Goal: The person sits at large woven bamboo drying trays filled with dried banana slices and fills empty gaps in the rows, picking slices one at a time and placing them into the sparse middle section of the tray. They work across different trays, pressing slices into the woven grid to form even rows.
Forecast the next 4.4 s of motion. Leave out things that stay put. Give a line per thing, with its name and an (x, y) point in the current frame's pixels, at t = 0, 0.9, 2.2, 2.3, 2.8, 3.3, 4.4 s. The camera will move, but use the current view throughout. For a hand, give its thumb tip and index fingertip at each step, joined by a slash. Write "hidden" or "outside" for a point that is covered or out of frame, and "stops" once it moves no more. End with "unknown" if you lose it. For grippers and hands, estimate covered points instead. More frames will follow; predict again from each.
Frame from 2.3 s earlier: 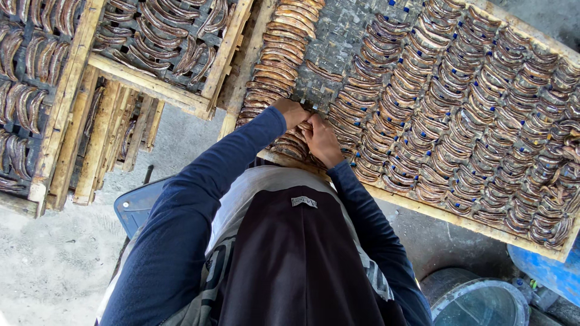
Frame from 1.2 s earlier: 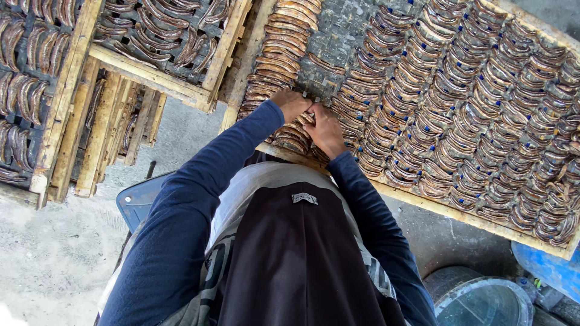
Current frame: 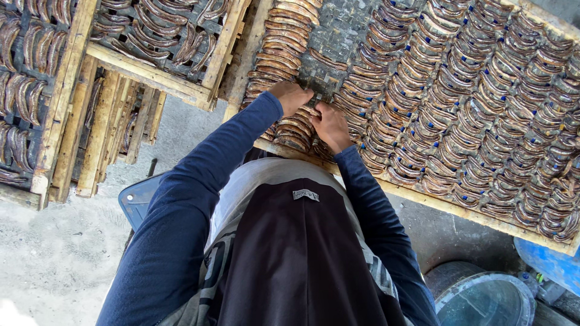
single dried banana slice: (328, 62) (328, 62) (306, 95) (306, 97) (308, 103) (309, 109) hidden
left hand: (296, 101)/(305, 96) (287, 105)/(297, 100) (289, 92)/(301, 85) (294, 95)/(299, 90) (295, 95)/(303, 94) (290, 102)/(296, 103) (361, 53)/(370, 31)
right hand: (311, 119)/(317, 109) (318, 114)/(319, 113) (320, 111)/(317, 107) (320, 113)/(317, 109) (319, 112)/(316, 105) (358, 113)/(358, 108) (372, 54)/(379, 32)

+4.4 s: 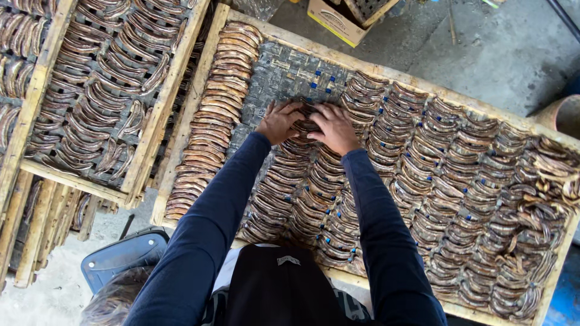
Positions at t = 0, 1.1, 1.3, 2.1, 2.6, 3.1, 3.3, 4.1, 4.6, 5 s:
bunch of dried banana slices: (306, 118) (309, 94) (314, 96) (266, 147) (246, 171) (249, 169) (248, 166) (253, 162) (255, 165) (255, 155)
left hand: (298, 136)/(304, 117) (306, 109)/(309, 97) (303, 105)/(312, 92) (254, 155)/(259, 140) (238, 165)/(243, 158) (243, 169)/(244, 154) (246, 167)/(246, 154) (244, 159)/(245, 151) (239, 157)/(245, 152) (247, 156)/(248, 151)
right hand: (308, 136)/(313, 118) (317, 113)/(315, 100) (319, 113)/(317, 100) (271, 152)/(272, 143) (251, 176)/(253, 165) (258, 171)/(258, 163) (257, 172)/(260, 161) (260, 162)/(264, 156) (260, 167)/(263, 161) (265, 160)/(266, 151)

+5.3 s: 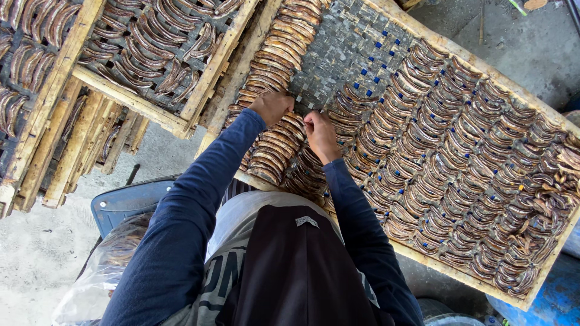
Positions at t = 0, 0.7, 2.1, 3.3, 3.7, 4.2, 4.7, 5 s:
bunch of dried banana slices: (352, 101) (352, 101) (360, 89) (301, 105) stops
left hand: (289, 109)/(291, 107) (316, 110)/(317, 108) (345, 96)/(354, 90) (292, 101)/(299, 96) (293, 97)/(301, 90) (295, 94)/(303, 85) (286, 93)/(299, 85) (288, 92)/(300, 86)
right hand: (304, 121)/(307, 115) (349, 118)/(363, 104) (351, 107)/(355, 102) (303, 111)/(307, 102) (308, 109)/(313, 104) (314, 105)/(315, 103) (313, 105)/(314, 103) (323, 102)/(322, 103)

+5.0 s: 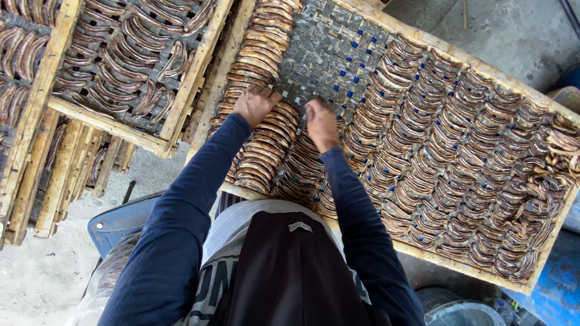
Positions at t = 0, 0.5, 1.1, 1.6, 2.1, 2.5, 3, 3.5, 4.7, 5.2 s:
bunch of dried banana slices: hidden (326, 133) (325, 120) (324, 110) (291, 96) (295, 95) (294, 91) (290, 92) stops
bunch of dried banana slices: hidden hidden hidden hidden hidden hidden hidden hidden (312, 148) (319, 133)
left hand: (270, 97)/(282, 90) (320, 145)/(329, 127) (319, 127)/(325, 119) (324, 109)/(327, 105) (283, 94)/(293, 87) (289, 96)/(290, 84) (281, 86)/(288, 81) (273, 81)/(285, 76) (305, 156)/(310, 146) (311, 128)/(320, 126)
right hand: (306, 103)/(306, 105) (327, 151)/(331, 124) (332, 132)/(330, 124) (330, 112)/(333, 107) (296, 97)/(300, 88) (297, 98)/(303, 92) (298, 91)/(303, 91) (301, 92)/(305, 93) (316, 155)/(317, 147) (322, 136)/(325, 130)

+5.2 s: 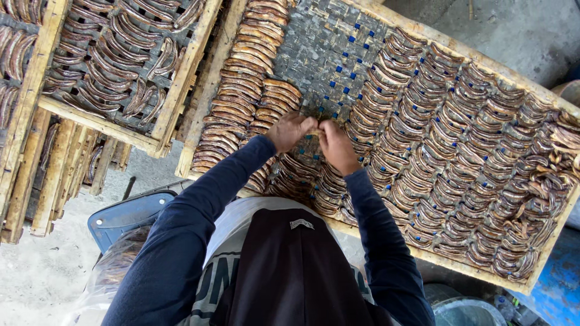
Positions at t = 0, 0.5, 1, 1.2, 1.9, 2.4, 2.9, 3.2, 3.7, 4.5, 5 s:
bunch of dried banana slices: (314, 131) (295, 73) (293, 73) (291, 74) (291, 73) (291, 73) (291, 73) (291, 73) (291, 73) hidden hidden
bunch of dried banana slices: hidden (296, 170) (296, 170) (296, 170) (296, 170) (300, 170) (301, 167) (304, 164) (305, 102) (296, 64) (296, 62)
left hand: (307, 126)/(316, 123) (286, 68)/(300, 59) (282, 68)/(290, 63) (281, 69)/(289, 63) (287, 108)/(292, 99) (284, 187)/(294, 170) (289, 175)/(294, 167) (292, 177)/(297, 161) (297, 107)/(294, 97) (281, 57)/(289, 50) (283, 57)/(288, 49)
right hand: (319, 134)/(322, 128) (297, 73)/(303, 65) (299, 75)/(303, 69) (300, 71)/(304, 67) (305, 146)/(315, 130) (300, 197)/(302, 172) (307, 178)/(307, 169) (310, 174)/(307, 164) (312, 107)/(313, 102) (302, 65)/(307, 58) (304, 64)/(309, 60)

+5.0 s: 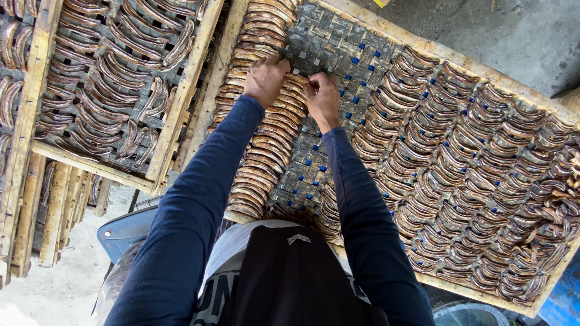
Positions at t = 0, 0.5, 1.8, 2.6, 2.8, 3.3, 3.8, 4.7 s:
bunch of dried banana slices: hidden hidden (291, 214) (290, 211) (293, 206) (307, 112) (302, 66) (296, 70)
left hand: (282, 76)/(287, 67) (287, 62)/(284, 61) (279, 224)/(287, 209) (282, 216)/(286, 207) (283, 217)/(290, 204) (301, 109)/(302, 107) (297, 60)/(304, 51) (356, 101)/(363, 85)
right hand: (305, 82)/(310, 77) (308, 77)/(312, 75) (295, 232)/(298, 210) (298, 226)/(291, 217) (299, 219)/(292, 211) (317, 116)/(320, 112) (313, 68)/(315, 64) (384, 112)/(409, 84)

